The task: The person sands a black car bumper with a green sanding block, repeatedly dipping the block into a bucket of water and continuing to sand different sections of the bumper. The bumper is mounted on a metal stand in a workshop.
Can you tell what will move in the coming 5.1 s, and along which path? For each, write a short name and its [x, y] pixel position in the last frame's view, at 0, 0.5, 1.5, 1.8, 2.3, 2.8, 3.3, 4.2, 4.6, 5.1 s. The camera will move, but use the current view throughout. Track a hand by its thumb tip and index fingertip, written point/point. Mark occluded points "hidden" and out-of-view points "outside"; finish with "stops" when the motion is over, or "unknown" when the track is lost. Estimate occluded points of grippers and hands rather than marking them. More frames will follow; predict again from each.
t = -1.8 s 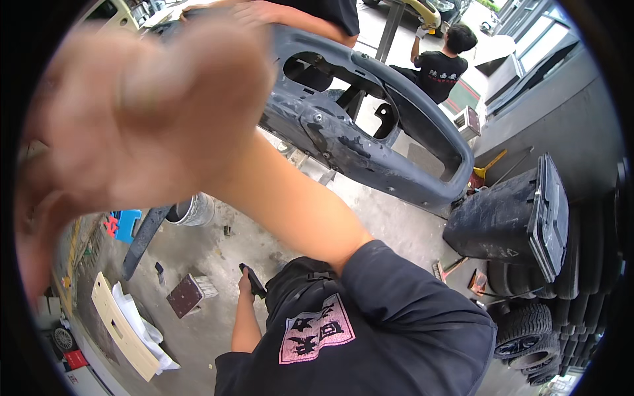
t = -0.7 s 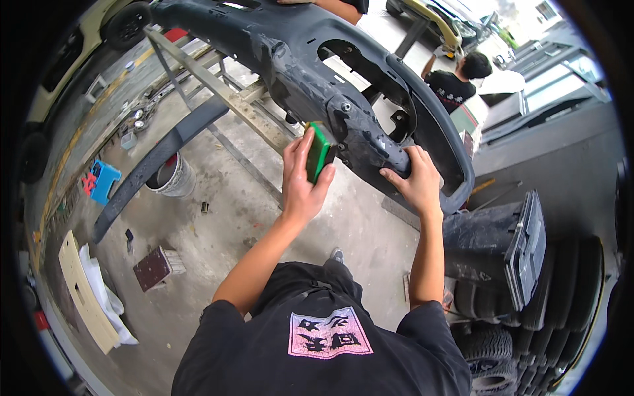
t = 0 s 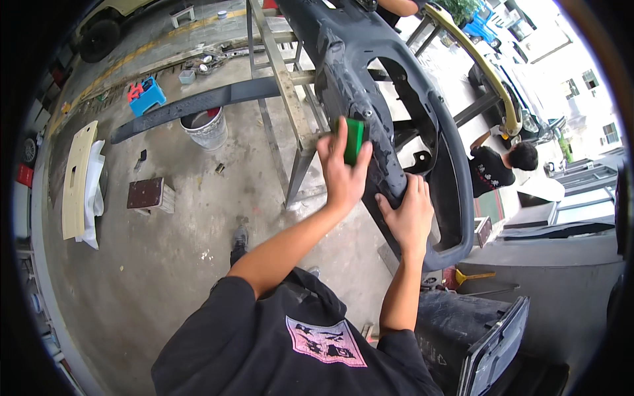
green sanding block with black sandpaper: [353, 141] [360, 171] [350, 139] [351, 148] [358, 174] [350, 141] [352, 139] [358, 155] [347, 131] [359, 164]
left hand: [372, 158]/[343, 127] [372, 173]/[347, 141] [366, 156]/[343, 122] [368, 162]/[343, 131] [369, 172]/[347, 137] [366, 157]/[344, 125] [368, 163]/[347, 124] [368, 167]/[349, 131] [366, 148]/[343, 116] [371, 168]/[348, 134]

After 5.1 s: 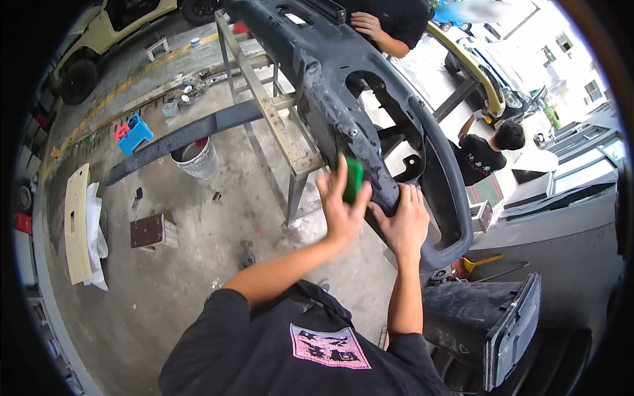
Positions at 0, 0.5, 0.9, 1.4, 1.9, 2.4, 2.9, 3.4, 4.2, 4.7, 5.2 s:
green sanding block with black sandpaper: [353, 180] [335, 153] [329, 159] [341, 176] [333, 148] [332, 143] [338, 151] [353, 181] [344, 156] [341, 153] [352, 180]
left hand: [365, 182]/[338, 153] [344, 155]/[316, 134] [340, 160]/[316, 139] [353, 171]/[329, 151] [353, 158]/[326, 132] [352, 155]/[326, 130] [361, 166]/[334, 140] [366, 182]/[339, 157] [363, 174]/[335, 150] [361, 164]/[331, 142] [367, 181]/[338, 155]

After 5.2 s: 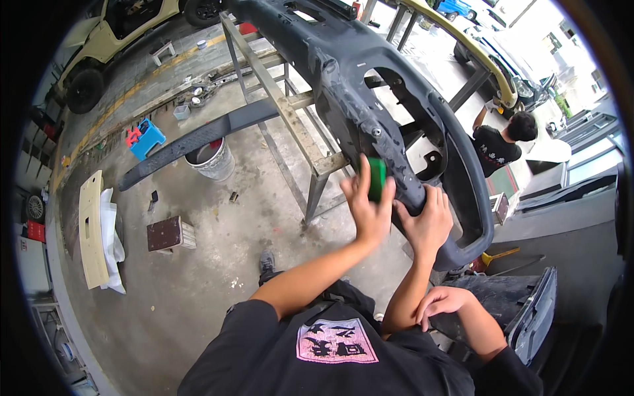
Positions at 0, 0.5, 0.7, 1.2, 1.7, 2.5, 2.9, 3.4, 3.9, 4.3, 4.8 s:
green sanding block with black sandpaper: [375, 179] [374, 186] [356, 147] [375, 184] [365, 171] [359, 148] [380, 189] [371, 170] [355, 142] [377, 189] [375, 184]
left hand: [391, 180]/[361, 154] [386, 179]/[357, 154] [378, 156]/[347, 134] [387, 185]/[360, 158] [382, 170]/[353, 144] [379, 158]/[350, 137] [388, 180]/[359, 156] [385, 169]/[354, 146] [377, 151]/[346, 131] [388, 179]/[360, 154] [387, 174]/[356, 146]

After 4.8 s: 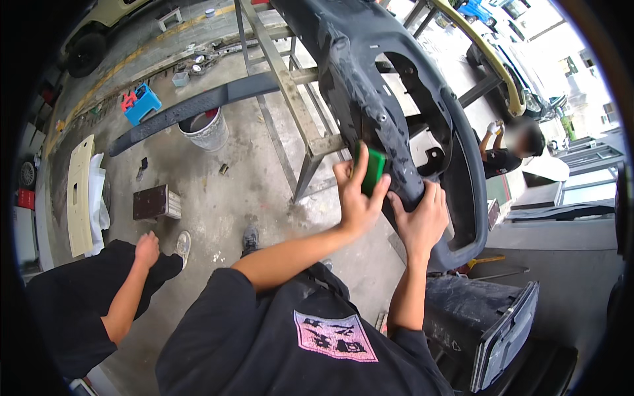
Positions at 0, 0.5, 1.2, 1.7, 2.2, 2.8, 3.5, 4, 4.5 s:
green sanding block with black sandpaper: [372, 170] [379, 168] [321, 186] [297, 203] [267, 272] [221, 255] [282, 214] [301, 191] [340, 160]
left hand: [387, 161]/[358, 127] [392, 167]/[364, 130] [304, 166]/[318, 134] [270, 192]/[308, 165] [263, 282]/[279, 239] [196, 252]/[230, 228] [255, 219]/[274, 179] [259, 186]/[292, 157] [324, 44]/[353, 44]
right hand: [394, 191]/[425, 179] [394, 192]/[425, 181] [303, 222]/[336, 184] [278, 234]/[313, 207] [254, 288]/[282, 270] [215, 282]/[245, 258] [300, 243]/[301, 209] [312, 220]/[326, 182] [336, 140]/[356, 176]

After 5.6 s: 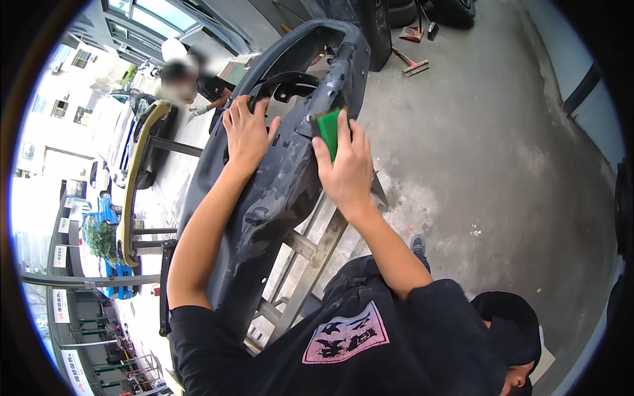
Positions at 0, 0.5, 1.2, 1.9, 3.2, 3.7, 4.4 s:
green sanding block with black sandpaper: [331, 133] [323, 161] [336, 130] [327, 146] [319, 150] [316, 154] [322, 145]
left hand: [279, 120]/[263, 100] [275, 123]/[263, 107] [276, 125]/[267, 109] [276, 126]/[267, 110] [262, 131]/[265, 109] [264, 130]/[266, 110] [267, 128]/[268, 105]
right hand: [314, 148]/[343, 119] [309, 172]/[333, 137] [320, 143]/[347, 118] [310, 158]/[341, 127] [302, 155]/[337, 132] [304, 149]/[341, 124] [308, 140]/[343, 119]

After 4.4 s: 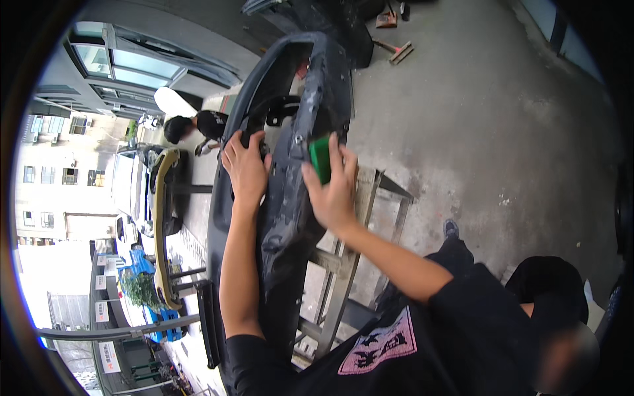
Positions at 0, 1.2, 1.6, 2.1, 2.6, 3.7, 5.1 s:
green sanding block with black sandpaper: [321, 158] [323, 121] [316, 170] [321, 167] [322, 156] [320, 144] [318, 120]
right hand: [305, 158]/[335, 127] [302, 144]/[334, 109] [302, 170]/[330, 133] [304, 166]/[332, 131] [306, 155]/[339, 125] [306, 156]/[335, 121] [303, 113]/[329, 84]

